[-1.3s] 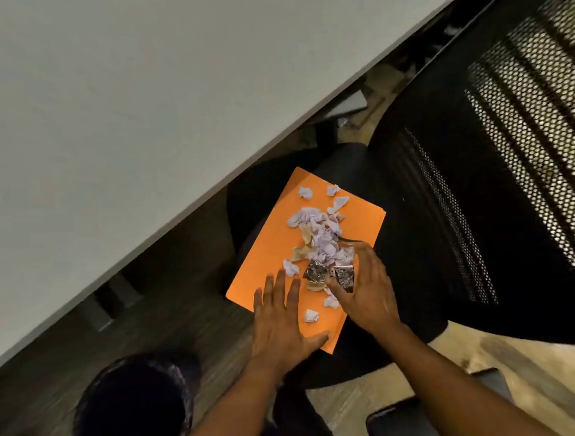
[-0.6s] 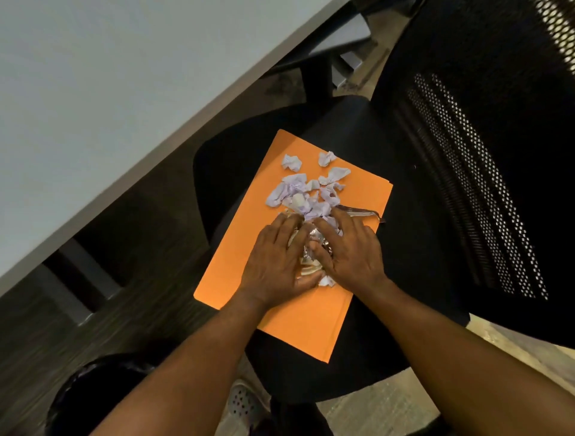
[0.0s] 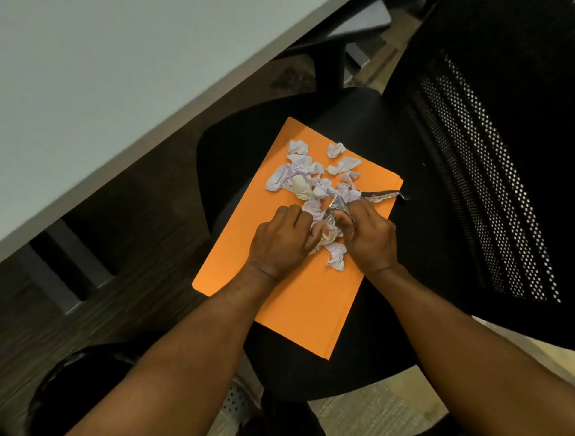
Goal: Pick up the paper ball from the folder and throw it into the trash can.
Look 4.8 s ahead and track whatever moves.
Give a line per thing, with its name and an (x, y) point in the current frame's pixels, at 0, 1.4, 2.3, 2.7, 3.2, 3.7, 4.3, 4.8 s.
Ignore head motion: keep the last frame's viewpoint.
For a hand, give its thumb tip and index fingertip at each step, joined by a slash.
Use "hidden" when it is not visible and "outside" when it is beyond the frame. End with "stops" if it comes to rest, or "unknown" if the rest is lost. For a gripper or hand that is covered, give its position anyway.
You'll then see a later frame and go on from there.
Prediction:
beige and white paper scraps: (316, 234) (101, 412) (143, 385) (143, 385) (143, 385) hidden hidden hidden
crumpled foil and paper scraps: (339, 211) (115, 379) (140, 367) (140, 367) (140, 367) hidden hidden hidden
white and cream crumpled paper balls: (295, 174) (295, 174) (295, 174) (295, 174) (295, 174) (295, 174) (313, 203) (298, 193)
bunch of white crumpled paper balls: (344, 173) (344, 173) (344, 173) (344, 173) (344, 173) (344, 173) (337, 196) (336, 183)
left hand: (317, 219)/(300, 225) outside outside outside/(39, 420) (202, 340)/(178, 295) (319, 227)/(288, 164) (314, 207)/(302, 195) (294, 180)/(284, 190)
right hand: (341, 207)/(349, 216) outside/(66, 426) outside/(74, 410) outside/(60, 385) (226, 266)/(240, 235) (335, 182)/(362, 148) (328, 184)/(337, 185) (347, 161)/(352, 181)

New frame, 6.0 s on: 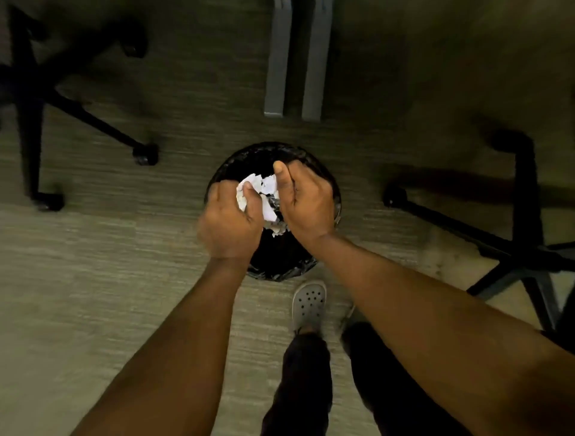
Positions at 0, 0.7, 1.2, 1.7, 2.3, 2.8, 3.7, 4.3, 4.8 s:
white and cream crumpled paper balls: (251, 193) (260, 223) hidden hidden hidden hidden hidden hidden hidden
bunch of white crumpled paper balls: (271, 187) (274, 227) hidden hidden hidden hidden hidden hidden hidden
left hand: (244, 184)/(237, 193) (253, 234)/(232, 211) (348, 193)/(325, 151) outside outside outside outside (258, 187)/(266, 233) (253, 231)/(235, 204)
right hand: (284, 166)/(288, 188) (286, 221)/(285, 194) (381, 174)/(401, 135) outside outside outside outside (307, 174)/(317, 219) (263, 226)/(273, 194)

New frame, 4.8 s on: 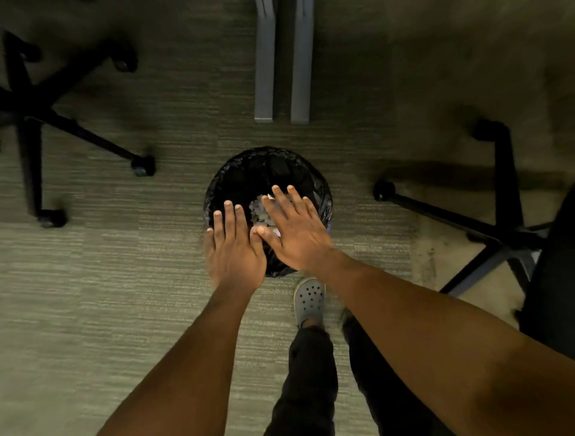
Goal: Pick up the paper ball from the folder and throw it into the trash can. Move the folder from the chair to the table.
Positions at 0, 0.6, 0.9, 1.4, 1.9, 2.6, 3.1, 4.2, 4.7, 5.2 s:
left hand: (252, 231)/(233, 207) (299, 216)/(283, 199) (433, 187)/(425, 164) outside outside unknown
right hand: (260, 226)/(267, 196) (325, 188)/(332, 173) (499, 143)/(502, 129) outside outside unknown

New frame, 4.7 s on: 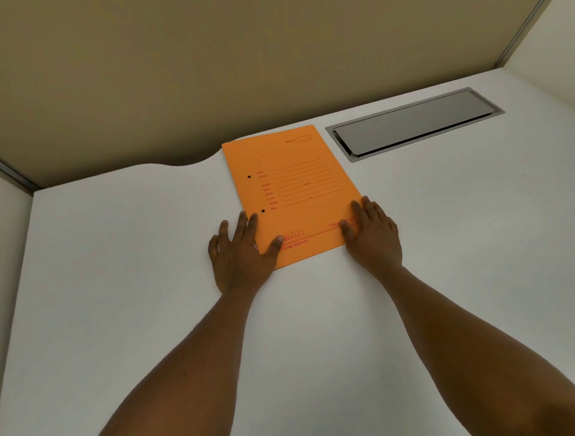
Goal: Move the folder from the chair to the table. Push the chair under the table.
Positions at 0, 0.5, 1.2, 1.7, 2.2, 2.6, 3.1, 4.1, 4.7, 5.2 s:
left hand: (278, 237)/(250, 215) (279, 235)/(247, 213) outside unknown
right hand: (344, 220)/(357, 202) (347, 215)/(365, 195) outside unknown

